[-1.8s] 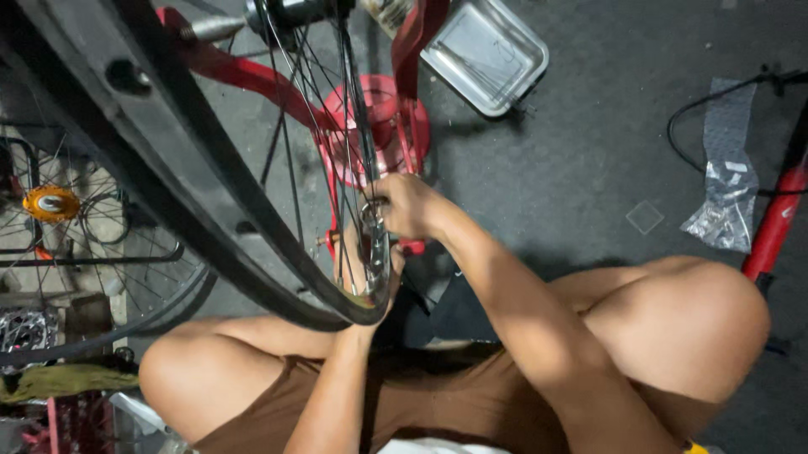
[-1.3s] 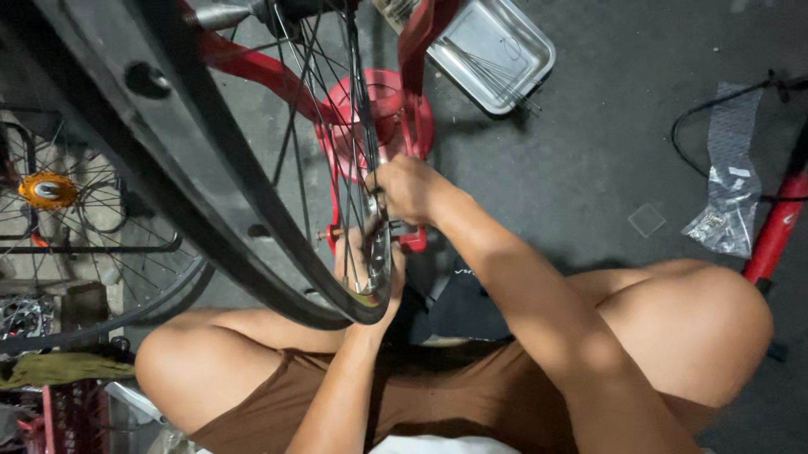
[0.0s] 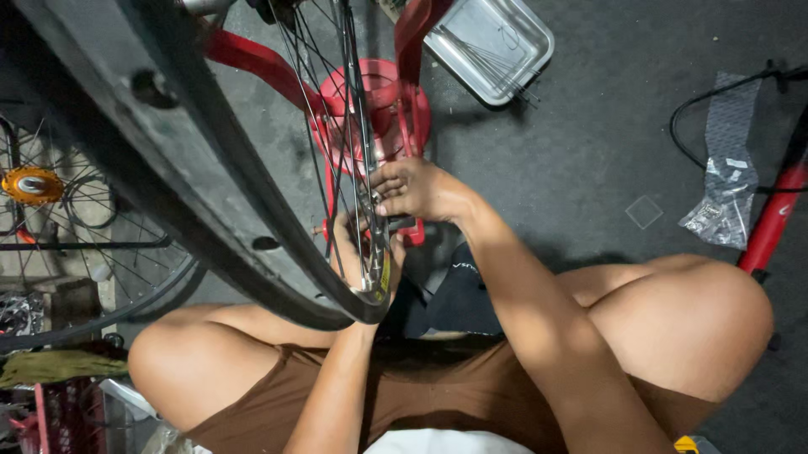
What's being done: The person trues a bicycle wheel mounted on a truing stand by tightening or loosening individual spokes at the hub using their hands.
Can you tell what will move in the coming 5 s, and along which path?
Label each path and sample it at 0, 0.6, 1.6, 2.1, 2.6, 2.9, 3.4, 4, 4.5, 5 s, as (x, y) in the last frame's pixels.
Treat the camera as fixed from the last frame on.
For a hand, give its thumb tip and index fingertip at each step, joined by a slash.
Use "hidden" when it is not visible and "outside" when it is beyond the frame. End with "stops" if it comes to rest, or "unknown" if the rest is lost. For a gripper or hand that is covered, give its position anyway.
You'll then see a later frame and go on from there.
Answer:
black bicycle wheel with bare rim and black hub: (227, 170) (227, 174) (224, 169) (224, 166) (221, 164) (218, 158) (225, 155) (224, 163) (222, 162) (210, 168)
left hand: (396, 236)/(353, 210) (392, 239)/(352, 209) (397, 241)/(355, 207) (399, 242)/(363, 211) (394, 239)/(365, 215) (392, 236)/(353, 206) (397, 235)/(347, 202) (398, 241)/(375, 217) (395, 239)/(371, 210) (393, 237)/(354, 202)
right hand: (381, 214)/(368, 190) (387, 204)/(367, 201) (383, 202)/(370, 199) (381, 207)/(364, 200) (380, 197)/(364, 183) (374, 210)/(368, 188) (379, 205)/(365, 195) (382, 203)/(368, 199) (362, 172)/(353, 183) (380, 202)/(361, 197)

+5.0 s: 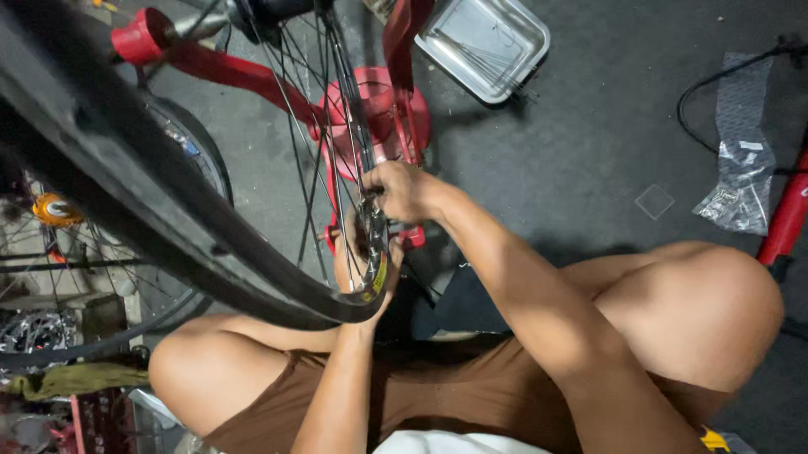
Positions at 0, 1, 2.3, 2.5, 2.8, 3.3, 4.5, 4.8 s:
small silver spoke wrench: (371, 194) (376, 200) (383, 166) (382, 186) (376, 196) (369, 203) (374, 197) (376, 198)
left hand: (395, 238)/(356, 205) (400, 242)/(351, 207) (402, 241)/(376, 226) (398, 233)/(370, 209) (398, 232)/(364, 209) (394, 236)/(375, 218) (397, 235)/(340, 208) (397, 239)/(342, 206)
right hand: (383, 204)/(363, 200) (380, 215)/(370, 193) (380, 184)/(378, 155) (382, 204)/(380, 179) (375, 214)/(370, 188) (378, 203)/(372, 195) (372, 220)/(379, 203) (377, 212)/(367, 202)

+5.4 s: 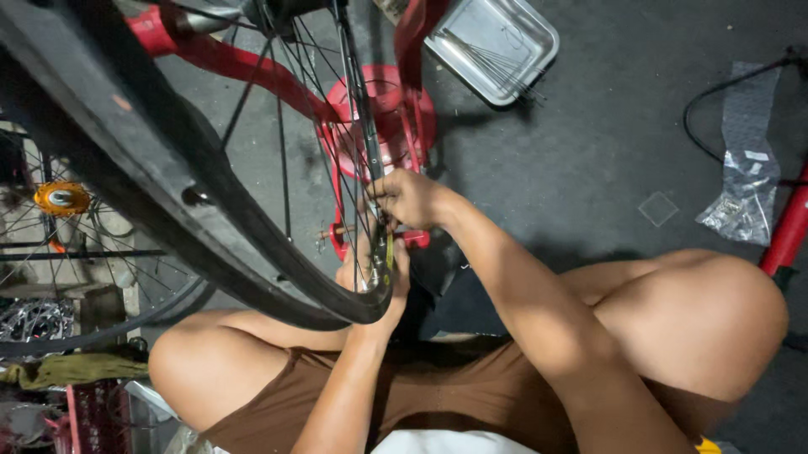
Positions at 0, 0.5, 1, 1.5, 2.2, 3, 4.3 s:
small silver spoke wrench: (374, 202) (399, 181) (386, 203) (381, 204) (377, 204) (385, 199) (386, 199)
left hand: (399, 239)/(375, 214) (404, 250)/(383, 228) (405, 237)/(373, 209) (399, 240)/(369, 209) (409, 239)/(362, 215) (403, 248)/(361, 212) (407, 245)/(365, 209)
right hand: (376, 205)/(362, 212) (399, 192)/(411, 183) (383, 218)/(382, 193) (380, 210)/(375, 191) (383, 213)/(380, 205) (383, 208)/(372, 192) (389, 212)/(385, 187)

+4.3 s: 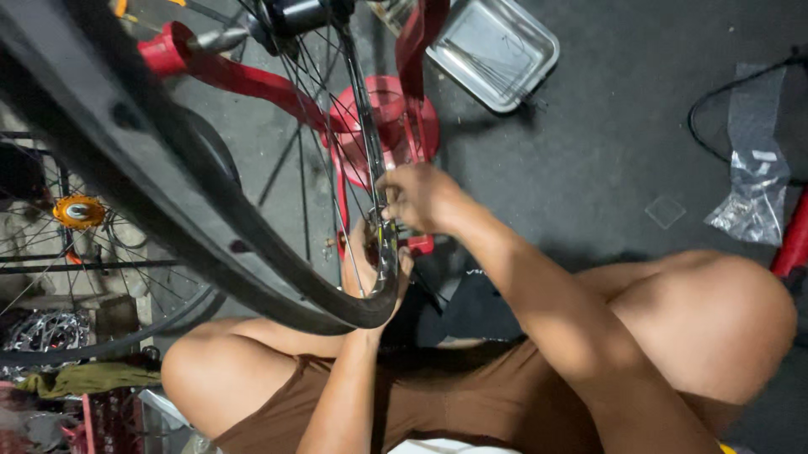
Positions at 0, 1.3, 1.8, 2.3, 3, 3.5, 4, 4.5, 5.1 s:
black bicycle wheel with bare rim and black hub: (221, 177) (218, 180) (256, 148) (309, 104) (288, 80) (279, 55) (281, 55) (279, 50) (257, 46)
small silver spoke wrench: (384, 202) (383, 181) (382, 205) (391, 201) (383, 205) (384, 205) (384, 205) (382, 210) (377, 210)
left hand: (405, 248)/(363, 213) (408, 263)/(360, 233) (401, 247)/(359, 224) (408, 258)/(401, 265) (408, 257)/(402, 258) (401, 256)/(389, 246) (401, 256)/(389, 240) (402, 257)/(384, 246) (396, 259)/(370, 238)
right hand: (387, 215)/(382, 191) (383, 195)/(384, 169) (378, 225)/(373, 203) (391, 218)/(374, 199) (393, 209)/(378, 200) (384, 216)/(376, 216) (383, 218)/(376, 213) (380, 224)/(379, 222) (375, 219)/(364, 210)

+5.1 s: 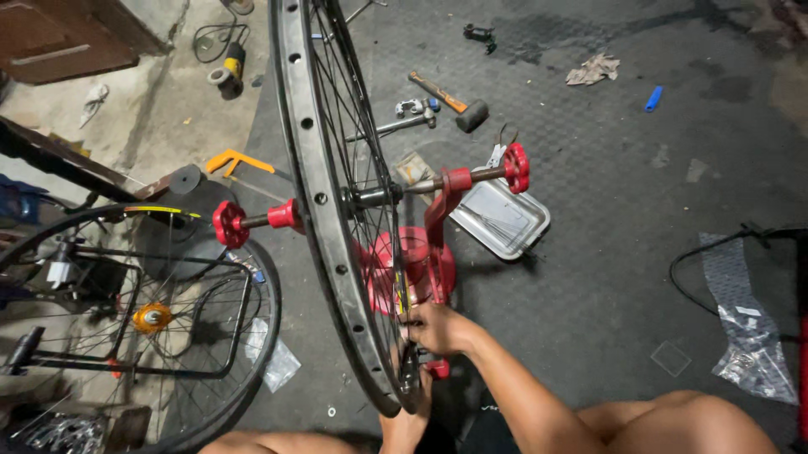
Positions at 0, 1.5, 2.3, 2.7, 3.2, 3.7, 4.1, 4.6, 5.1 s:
black bicycle wheel with bare rim and black hub: (341, 202) (363, 208) (364, 203) (381, 206) stops
left hand: (423, 370)/(402, 349) (429, 372)/(417, 362) (425, 367)/(408, 358) (427, 374)/(416, 350) (429, 366)/(402, 331) (427, 364)/(419, 350) (426, 366)/(417, 345) (429, 366)/(411, 342) (432, 368)/(419, 351)
right hand: (406, 334)/(397, 325) (419, 326)/(408, 322) (416, 329)/(411, 323) (425, 333)/(410, 328) (418, 336)/(408, 330) (418, 331)/(412, 331) (421, 327)/(416, 328) (412, 337)/(406, 333) (426, 333)/(415, 335)

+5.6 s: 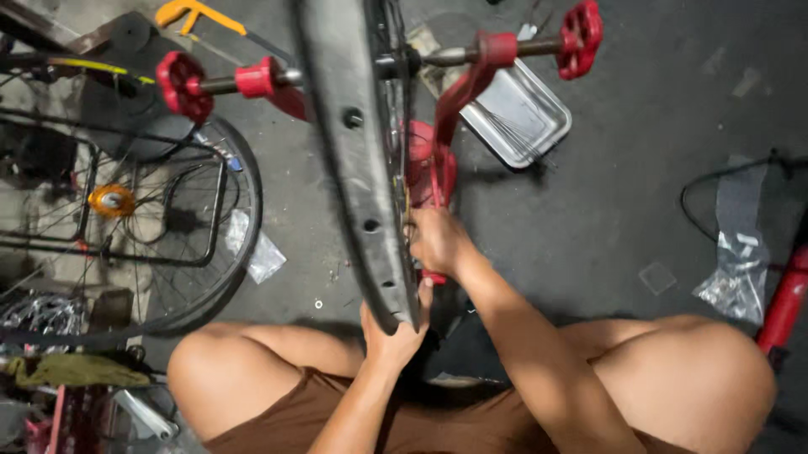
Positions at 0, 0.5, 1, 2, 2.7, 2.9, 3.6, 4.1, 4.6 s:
black bicycle wheel with bare rim and black hub: (360, 145) (301, 179) (291, 180) (334, 86) (340, 91) (343, 84) (358, 88) (361, 79) (369, 83)
small silver spoke wrench: (409, 230) (411, 234) (405, 247) (401, 248) (402, 249) (406, 251) hidden hidden hidden
left hand: (427, 283)/(415, 287) (425, 283)/(396, 251) (423, 283)/(394, 258) (436, 276)/(409, 258) (415, 289)/(392, 277) (416, 295)/(385, 270) (413, 294)/(401, 284) (412, 297)/(384, 259) (407, 297)/(380, 257)
right hand: (401, 239)/(394, 231) (409, 248)/(421, 241) (405, 261)/(405, 241) (401, 263)/(389, 250) (395, 267)/(397, 252) (401, 264)/(381, 256) (407, 241)/(393, 240) (392, 261)/(381, 255) (399, 260)/(390, 242)

